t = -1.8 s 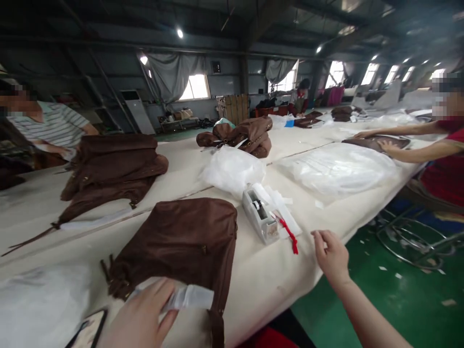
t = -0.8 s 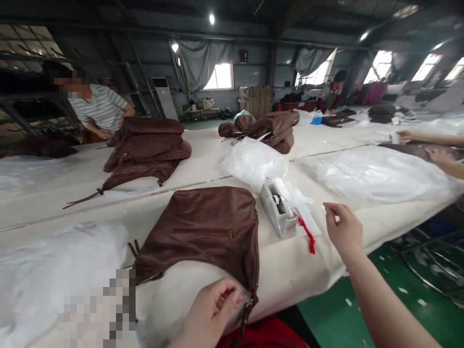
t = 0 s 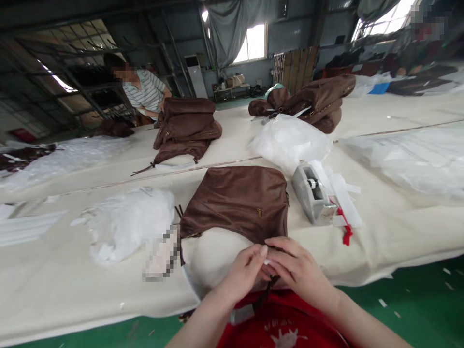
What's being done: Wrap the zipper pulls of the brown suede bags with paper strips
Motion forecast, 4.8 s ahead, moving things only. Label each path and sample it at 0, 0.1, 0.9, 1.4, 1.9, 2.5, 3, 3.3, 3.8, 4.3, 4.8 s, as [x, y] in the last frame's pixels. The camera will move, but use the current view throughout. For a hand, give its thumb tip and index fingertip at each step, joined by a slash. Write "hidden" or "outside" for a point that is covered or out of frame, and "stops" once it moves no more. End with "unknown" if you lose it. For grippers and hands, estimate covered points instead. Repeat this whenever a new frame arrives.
brown suede bag: [238, 205] [238, 205] [237, 211] [230, 212] [233, 211] [235, 211] [236, 211] [234, 210] stops
short white paper strip: [266, 260] [263, 261] [259, 234] [254, 221] [257, 228] [256, 223] [258, 225] [258, 223] [255, 222] [255, 221] [258, 219]
left hand: [268, 248]/[274, 259] [266, 253]/[271, 258] [258, 229]/[260, 235] [255, 218]/[257, 225] [255, 226]/[258, 234] [255, 224]/[259, 234] [257, 224]/[263, 227] [254, 224]/[259, 225] [252, 225]/[257, 224] [251, 225]/[256, 221] [256, 233]/[261, 226]
right hand: [276, 261]/[265, 256] [267, 268]/[256, 257] [282, 234]/[278, 228] [273, 220]/[268, 220] [263, 223]/[263, 230] [261, 229]/[261, 231] [264, 223]/[265, 232] [257, 223]/[261, 228] [260, 221]/[258, 225] [253, 221]/[258, 229] [258, 217]/[263, 229]

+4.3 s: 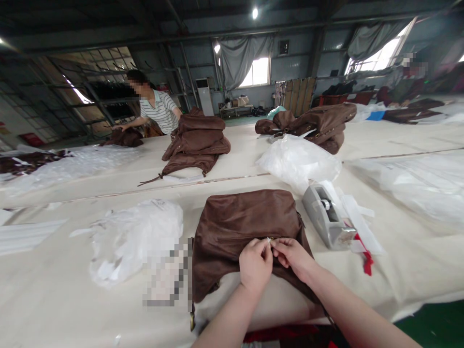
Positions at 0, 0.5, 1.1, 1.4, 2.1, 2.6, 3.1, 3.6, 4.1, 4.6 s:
piece of clear tape: hidden hidden hidden hidden [354, 238] [360, 252] [274, 246] [272, 249] hidden hidden
left hand: [266, 246]/[271, 242] [273, 255]/[277, 248] [270, 248]/[274, 250] [268, 248]/[271, 252] [269, 247]/[271, 251] [267, 250]/[271, 251] [265, 252]/[265, 241] [268, 251]/[272, 251] [267, 249]/[272, 250] [269, 249]/[266, 247]
right hand: [270, 241]/[274, 251] [274, 237]/[279, 251] [267, 242]/[274, 255] [330, 230]/[325, 227] [355, 241]/[354, 247] [355, 253]/[356, 259] [272, 245]/[277, 252] [272, 253]/[273, 258] [267, 250]/[274, 256] [275, 244]/[277, 250]

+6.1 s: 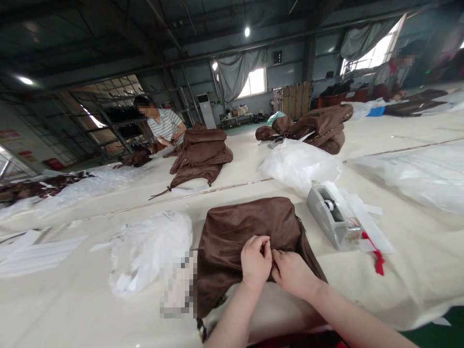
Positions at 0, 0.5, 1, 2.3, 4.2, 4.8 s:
brown suede bag: [250, 235] [249, 236] [251, 235] [256, 238] [284, 224] [280, 221]
short white paper strip: hidden [284, 255] [279, 246] hidden hidden hidden
left hand: [266, 244]/[271, 242] [276, 243]/[276, 242] [277, 247]/[279, 246] [235, 248]/[225, 229] [259, 248]/[239, 226] [263, 256]/[238, 222]
right hand: [275, 264]/[270, 261] [285, 254]/[284, 258] [284, 246]/[289, 254] [278, 252]/[273, 250] unknown

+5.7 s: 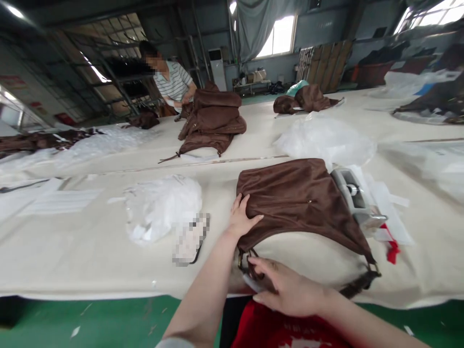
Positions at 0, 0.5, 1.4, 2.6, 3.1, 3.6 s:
brown suede bag: [294, 201] [284, 202] [278, 202] [269, 216] [264, 203] [284, 210]
long white paper strip: hidden hidden [401, 205] [172, 316] hidden hidden
left hand: [263, 217]/[248, 195] [254, 212]/[245, 196] [236, 201]/[236, 196] [163, 308]/[169, 298] unknown
right hand: [262, 293]/[251, 257] [382, 277]/[363, 269] [401, 231]/[397, 234] [234, 255]/[247, 258] [211, 232]/[226, 234] [235, 267]/[241, 265]

